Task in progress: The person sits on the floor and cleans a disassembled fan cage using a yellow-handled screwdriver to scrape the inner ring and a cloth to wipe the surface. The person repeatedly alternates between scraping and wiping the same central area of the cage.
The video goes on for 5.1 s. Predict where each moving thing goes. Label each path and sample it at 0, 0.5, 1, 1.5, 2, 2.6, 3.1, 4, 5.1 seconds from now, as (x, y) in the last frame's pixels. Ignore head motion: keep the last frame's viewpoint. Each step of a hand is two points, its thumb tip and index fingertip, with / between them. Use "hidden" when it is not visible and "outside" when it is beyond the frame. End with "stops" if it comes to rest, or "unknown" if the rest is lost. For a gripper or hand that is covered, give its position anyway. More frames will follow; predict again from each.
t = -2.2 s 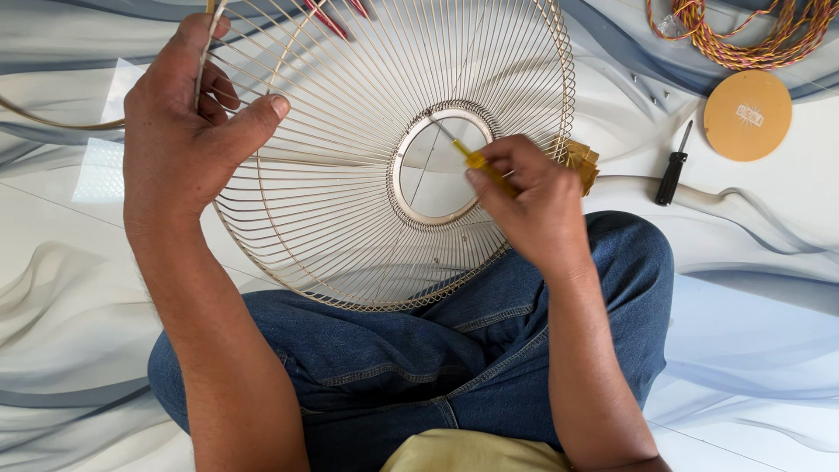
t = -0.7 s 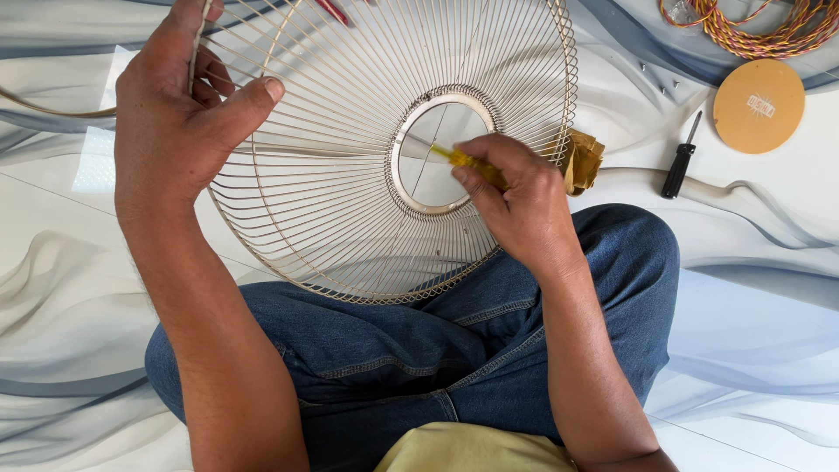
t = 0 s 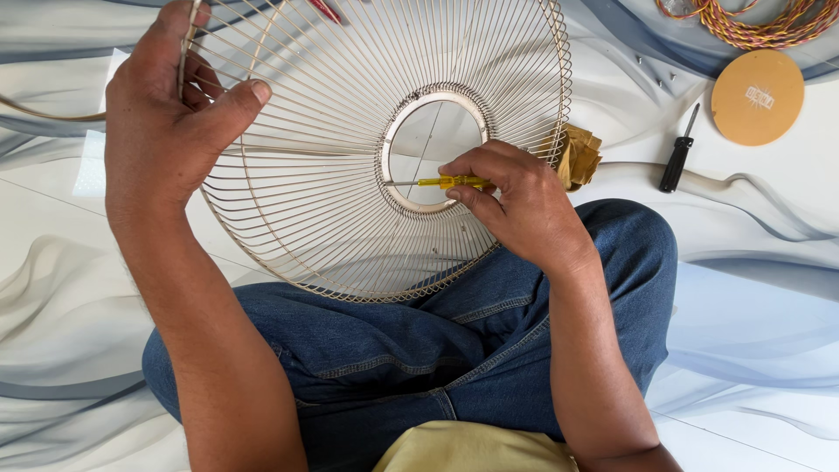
wire fan cage: (384, 130) (384, 129) (391, 129) (392, 133) (394, 134) (398, 136) stops
yellow-handled screwdriver: (442, 182) (450, 188) (458, 191) (472, 197) (469, 207) (467, 205) (467, 199) (459, 185) (450, 178)
left hand: (262, 101)/outside (265, 101)/(212, 3) (270, 99)/outside (275, 80)/(228, 53) (282, 85)/(237, 64) (285, 82)/(242, 66) (283, 87)/(239, 73) (275, 84)/(242, 65) (277, 82)/(246, 54)
right hand: (447, 188)/(444, 171) (455, 191)/(453, 176) (459, 199)/(455, 183) (470, 205)/(472, 187) (470, 214)/(471, 197) (468, 205)/(467, 195) (467, 203)/(469, 192) (464, 186)/(457, 180) (453, 180)/(448, 177)

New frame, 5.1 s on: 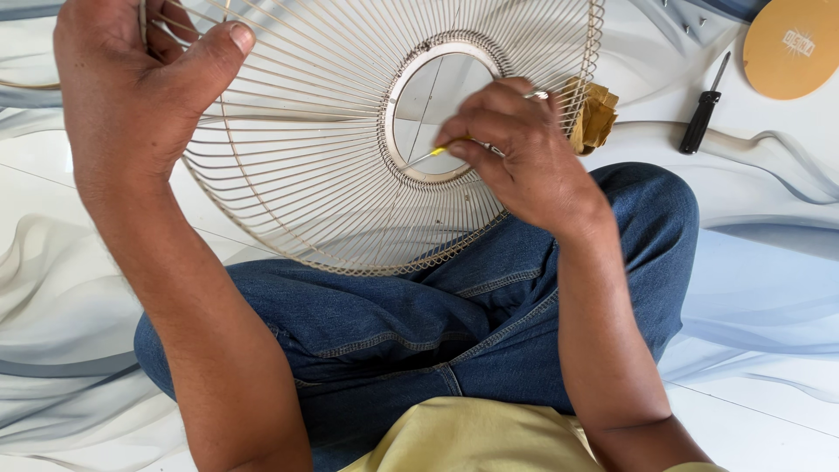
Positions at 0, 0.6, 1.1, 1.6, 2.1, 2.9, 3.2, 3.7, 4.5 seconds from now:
wire fan cage: (385, 104) (380, 104) (381, 106) (381, 105) (391, 113) (395, 95) stops
yellow-handled screwdriver: (442, 149) (454, 172) (446, 174) (449, 167) (466, 169) (476, 173) (476, 166) (472, 166) (465, 162)
left hand: (238, 43)/(198, 9) (231, 41)/(192, 12) (241, 39)/(203, 28) (247, 30)/(201, 19) (285, 65)/outside (272, 49)/outside (276, 53)/outside (277, 47)/outside (277, 56)/outside
right hand: (445, 152)/(439, 149) (470, 174)/(462, 162) (453, 176)/(448, 163) (454, 170)/(457, 158) (477, 178)/(474, 164) (486, 183)/(475, 169) (473, 181)/(468, 165) (469, 182)/(464, 170) (467, 175)/(458, 163)

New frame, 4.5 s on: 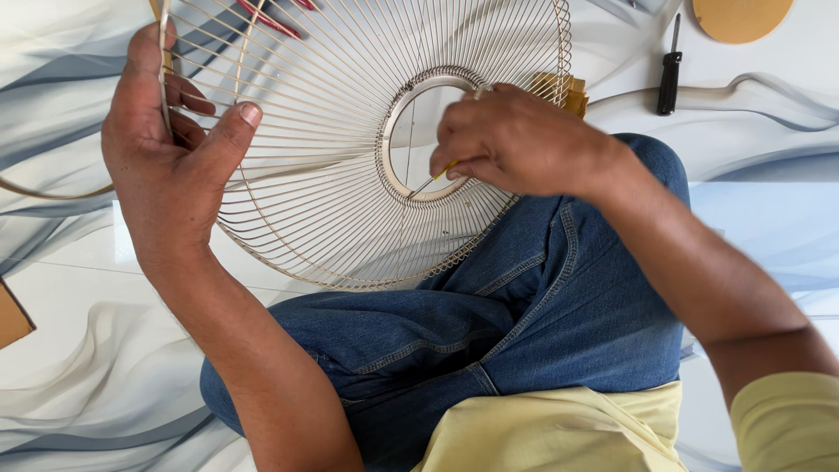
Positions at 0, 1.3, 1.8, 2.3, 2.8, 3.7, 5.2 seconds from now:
yellow-handled screwdriver: (446, 170) (463, 188) (450, 192) (449, 193) (449, 192) (451, 168) (454, 176)
right hand: (451, 182)/(440, 172) (466, 200)/(457, 185) (460, 200)/(451, 186) (460, 203)/(454, 188) (458, 200)/(453, 188) (455, 186)/(442, 173) (460, 187)/(449, 175)

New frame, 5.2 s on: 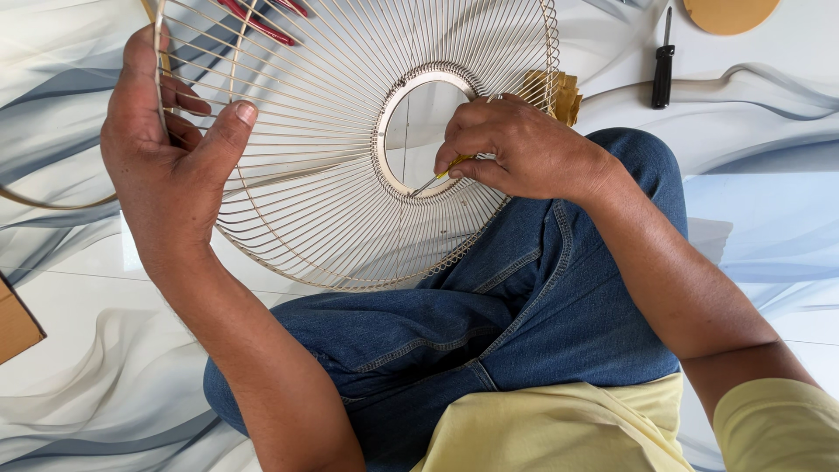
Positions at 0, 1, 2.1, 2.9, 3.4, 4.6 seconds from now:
wire fan cage: (364, 121) (368, 124) (288, 64) (352, 123) (350, 127) (343, 79)
yellow-handled screwdriver: (447, 172) (455, 171) (527, 76) stops
mustard yellow cloth: (551, 97) (551, 97) (551, 97) (454, 59) (420, 104) (472, 107)
left hand: (258, 110)/(166, 29) (262, 113)/(173, 27) (194, 87)/(109, 73) (260, 119)/(196, 90) (260, 115)/(194, 85) (217, 90)/(168, 91)
right hand: (453, 182)/(441, 170) (460, 177)/(450, 168) (533, 83)/(558, 46) (456, 79)/(457, 46) (438, 107)/(425, 94) (471, 106)/(461, 88)

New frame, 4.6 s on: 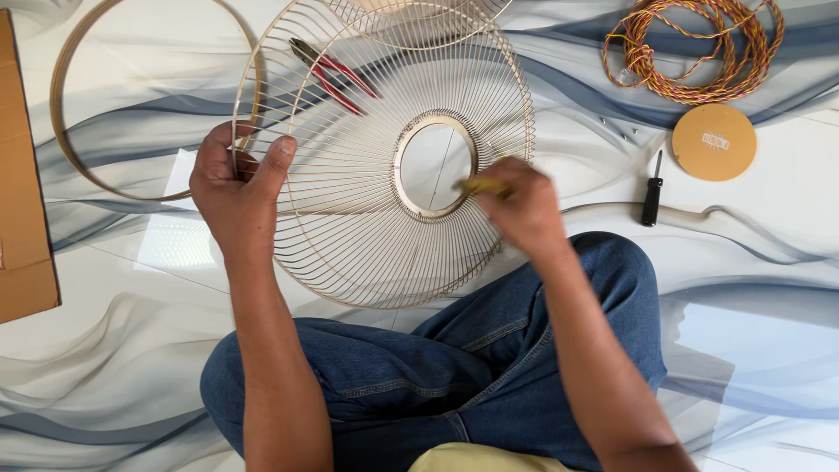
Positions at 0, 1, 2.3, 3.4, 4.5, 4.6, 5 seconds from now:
wire fan cage: (387, 147) (418, 157) (405, 136) (429, 53) (507, 169) stops
mustard yellow cloth: (485, 186) (497, 195) (576, 145) (645, 68) (610, 160) (558, 159) (539, 194)
left hand: (292, 138)/(256, 131) (342, 150)/(302, 126) (308, 136)/(279, 134) (201, 195)/(277, 140) (349, 203)/(378, 155) stops
right hand: (484, 185)/(478, 170) (500, 188)/(495, 163) (587, 159)/(584, 131) (679, 49)/(667, 42) (614, 179)/(615, 159) (562, 190)/(548, 156) (557, 218)/(519, 184)

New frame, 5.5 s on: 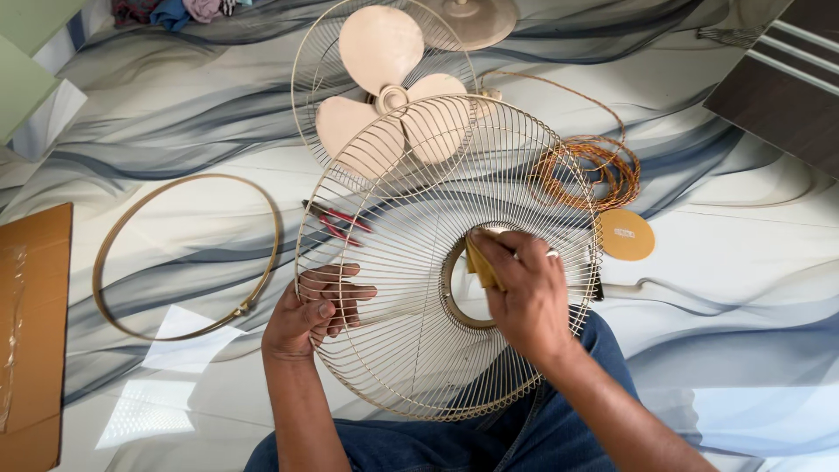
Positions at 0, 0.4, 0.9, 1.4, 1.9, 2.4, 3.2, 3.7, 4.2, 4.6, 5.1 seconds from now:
mustard yellow cloth: (484, 261) (481, 313) (467, 321) (470, 281) (492, 282) (489, 277) (477, 292) (477, 294) (452, 289) (456, 242) (465, 229)
right hand: (492, 276)/(478, 237) (493, 316)/(463, 301) (482, 330)/(454, 302) (461, 287)/(468, 264) (484, 276)/(488, 260) (464, 284)/(480, 264) (455, 307)/(469, 286) (469, 300)/(479, 280) (447, 286)/(445, 268) (460, 280)/(437, 262) (495, 253)/(465, 230)

